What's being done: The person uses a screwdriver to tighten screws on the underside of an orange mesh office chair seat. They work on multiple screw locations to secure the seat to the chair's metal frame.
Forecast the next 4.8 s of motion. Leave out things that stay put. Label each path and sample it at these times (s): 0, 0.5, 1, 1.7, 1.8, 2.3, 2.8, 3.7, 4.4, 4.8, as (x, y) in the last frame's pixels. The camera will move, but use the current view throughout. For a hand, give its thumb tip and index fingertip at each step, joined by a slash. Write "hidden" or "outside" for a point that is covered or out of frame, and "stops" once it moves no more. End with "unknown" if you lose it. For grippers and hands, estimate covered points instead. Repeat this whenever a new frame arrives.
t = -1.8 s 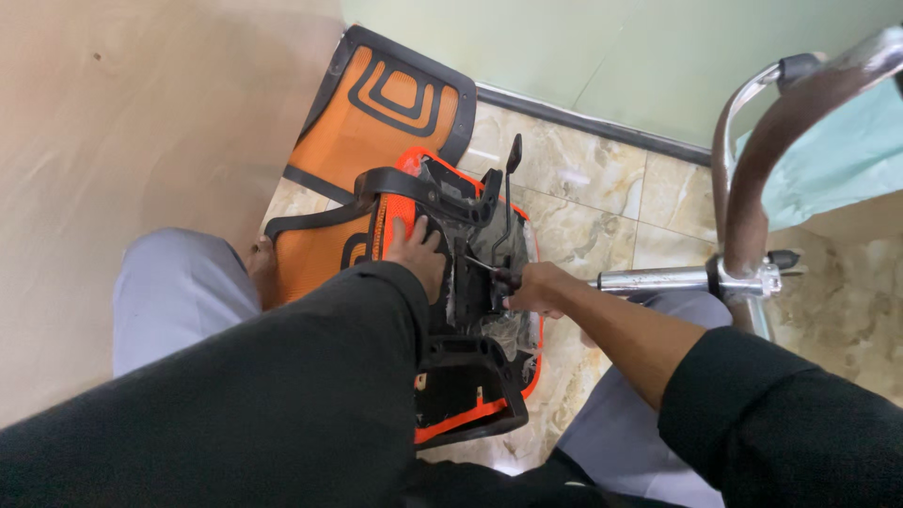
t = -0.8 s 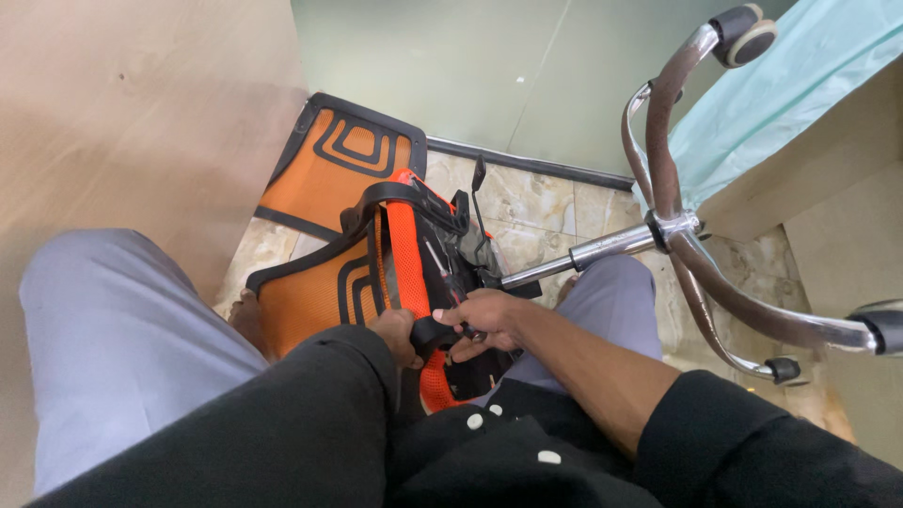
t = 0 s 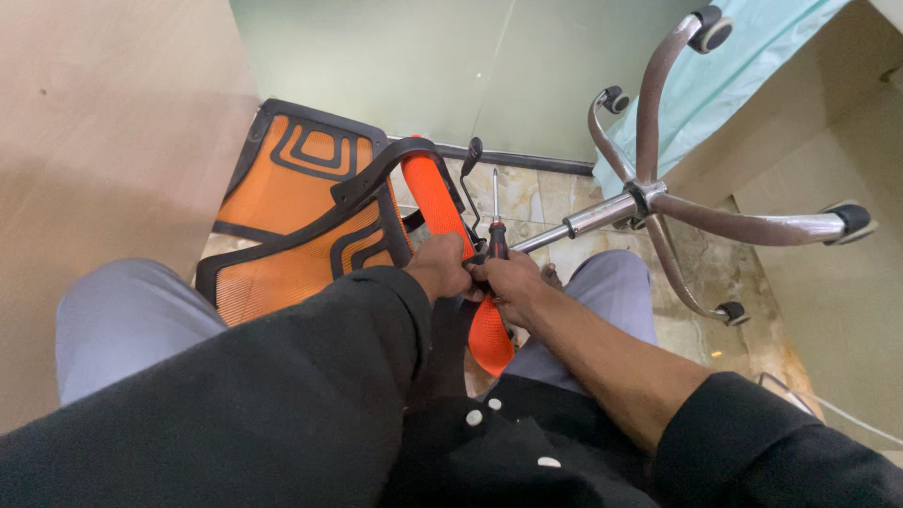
orange mesh office chair: (440, 226) (458, 188) (475, 191) (475, 191) (475, 191) (471, 205) (475, 201) (467, 229) (469, 220) (469, 209)
screwdriver with black and red handle: (497, 233) (559, 181) (558, 145) (512, 177) (506, 187) (499, 216) (517, 221) (504, 236) (546, 187) (557, 177)
left hand: (477, 296)/(453, 259) (515, 234)/(500, 213) (487, 263)/(481, 211) (490, 267)/(482, 226) (503, 249)/(487, 225) (505, 246)/(502, 233) (465, 279)/(471, 235) (367, 309)/(360, 319) (390, 263)/(402, 274) (369, 263)/(388, 276)
right hand: (474, 266)/(476, 264) (514, 201)/(527, 199) (514, 174)/(530, 169) (504, 228)/(512, 213) (502, 237)/(506, 195) (508, 263)/(512, 239) (510, 265)/(531, 267) (481, 264)/(489, 264) (503, 217)/(519, 220) (511, 193)/(518, 200)

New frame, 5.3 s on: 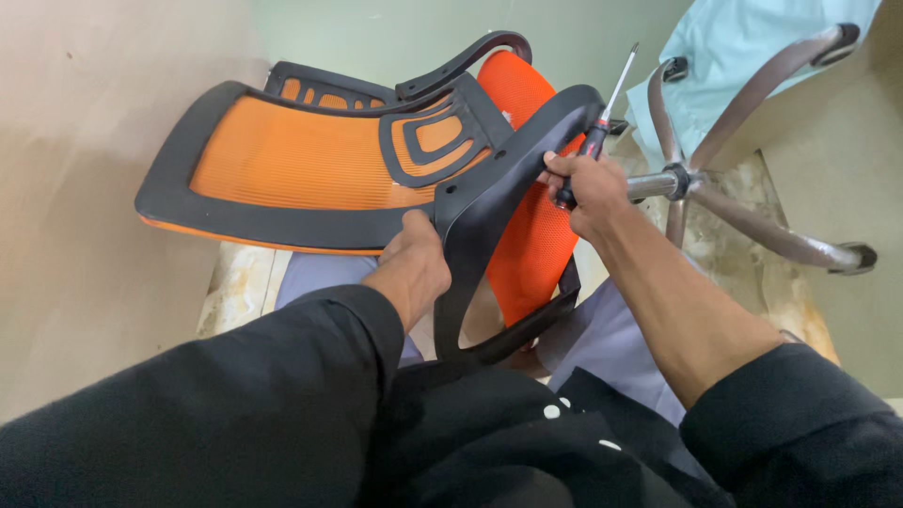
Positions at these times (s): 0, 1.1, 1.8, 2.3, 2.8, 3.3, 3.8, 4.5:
orange mesh office chair: (494, 169) (488, 183) (472, 178) (478, 169) (462, 174) (471, 171) (473, 150) (472, 168)
screwdriver with black and red handle: (598, 130) (543, 168) (519, 127) (505, 117) (469, 110) (478, 118) (477, 117) (465, 135)
left hand: (416, 213)/(423, 225) (486, 198)/(474, 199) (459, 214)/(464, 188) (439, 213)/(463, 193) (437, 210)/(442, 204) (447, 180)/(432, 181) (455, 215)/(433, 167) (467, 207)/(446, 186)
right hand: (551, 156)/(557, 162) (537, 210)/(559, 217) (534, 75)/(541, 48) (507, 70)/(514, 26) (466, 82)/(482, 42) (476, 71)/(495, 34) (485, 79)/(495, 46) (444, 84)/(478, 60)

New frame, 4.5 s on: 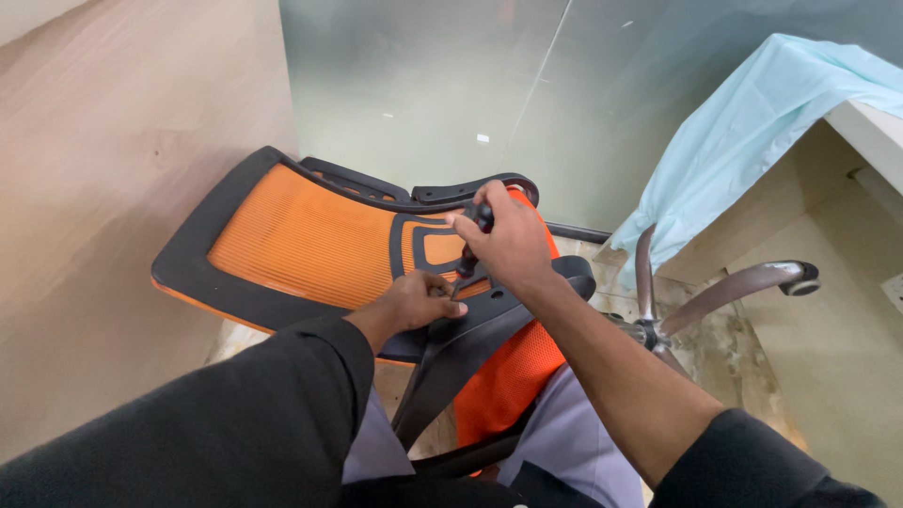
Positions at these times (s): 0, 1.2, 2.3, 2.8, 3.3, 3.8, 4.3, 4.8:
screwdriver with black and red handle: (468, 258) (493, 263) stops
right hand: (453, 219)/(481, 203) (502, 242)/(497, 223) (500, 262)/(499, 236) (482, 234)/(506, 224) (490, 231)/(506, 236) (487, 230)/(502, 234) (489, 231)/(513, 238) (495, 234)/(517, 239)

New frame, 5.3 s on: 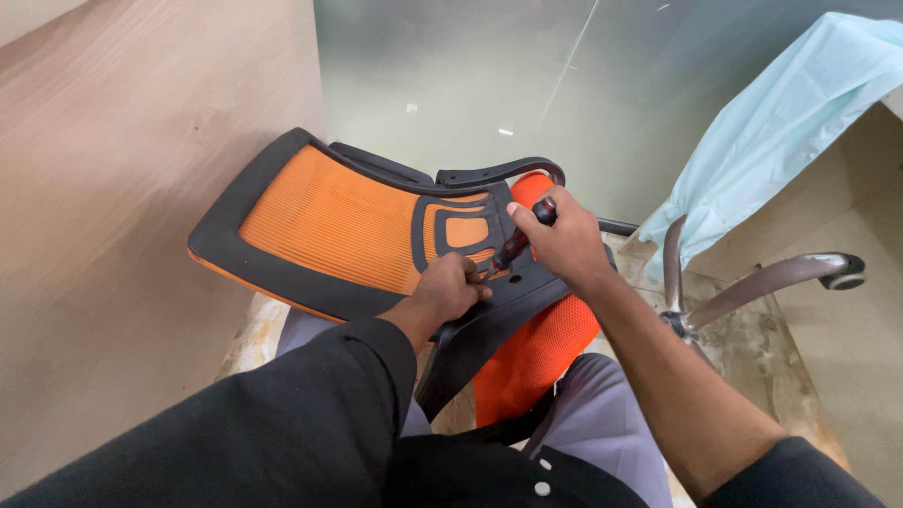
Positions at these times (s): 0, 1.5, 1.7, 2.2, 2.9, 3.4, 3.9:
right hand: (516, 213)/(538, 224) (517, 219)/(533, 217) (510, 221)/(527, 220) (515, 213)/(540, 224) (522, 228)/(519, 205) (517, 219)/(522, 200) (522, 222)/(520, 191)

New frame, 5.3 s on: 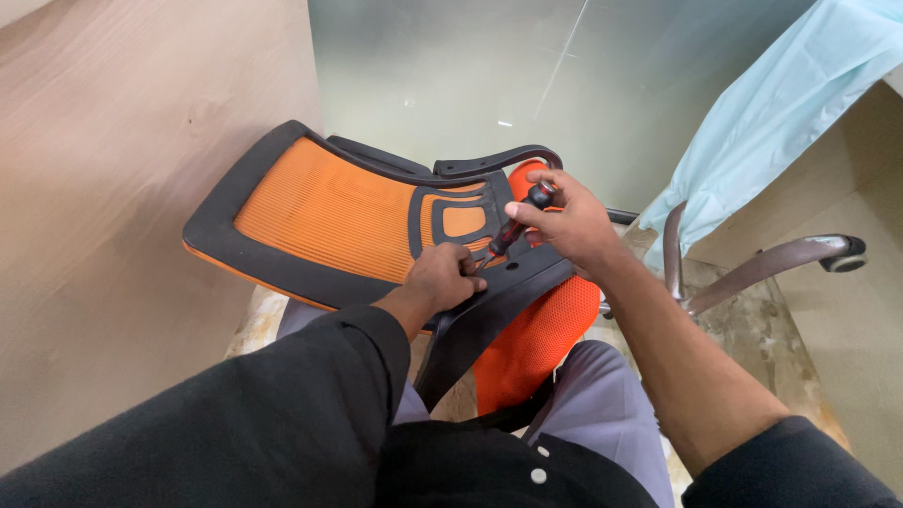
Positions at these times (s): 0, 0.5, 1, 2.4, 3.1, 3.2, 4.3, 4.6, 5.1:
right hand: (513, 209)/(525, 180) (519, 208)/(526, 191) (509, 209)/(533, 207) (509, 213)/(536, 211) (517, 214)/(512, 195) (511, 211)/(533, 212) (512, 216)/(508, 191) (510, 208)/(528, 194) (513, 217)/(522, 196)

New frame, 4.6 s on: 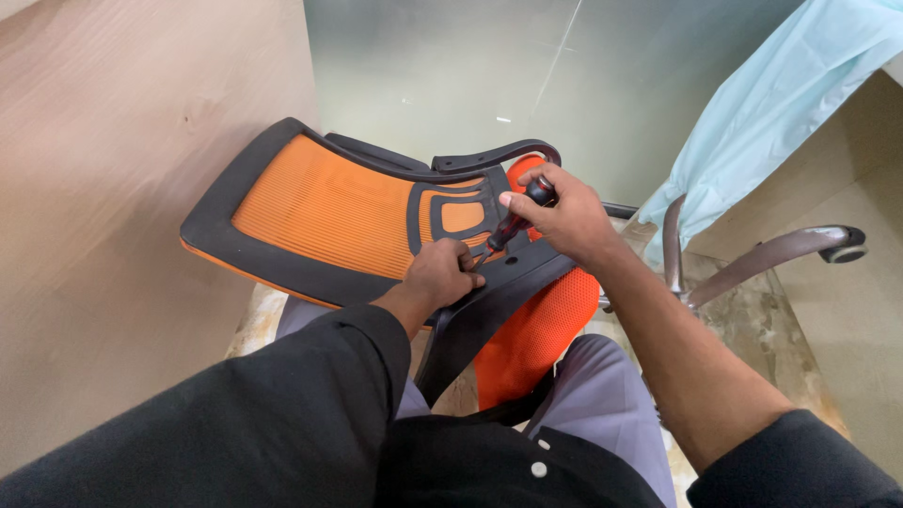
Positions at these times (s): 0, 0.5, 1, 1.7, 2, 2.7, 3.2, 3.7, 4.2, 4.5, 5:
right hand: (508, 203)/(527, 188) (511, 212)/(520, 191) (509, 208)/(514, 187) (517, 212)/(515, 178) (513, 209)/(513, 183) (514, 206)/(517, 176) (511, 205)/(516, 182) (510, 203)/(517, 177) (510, 202)/(521, 187) (510, 206)/(510, 178) (511, 202)/(521, 187)

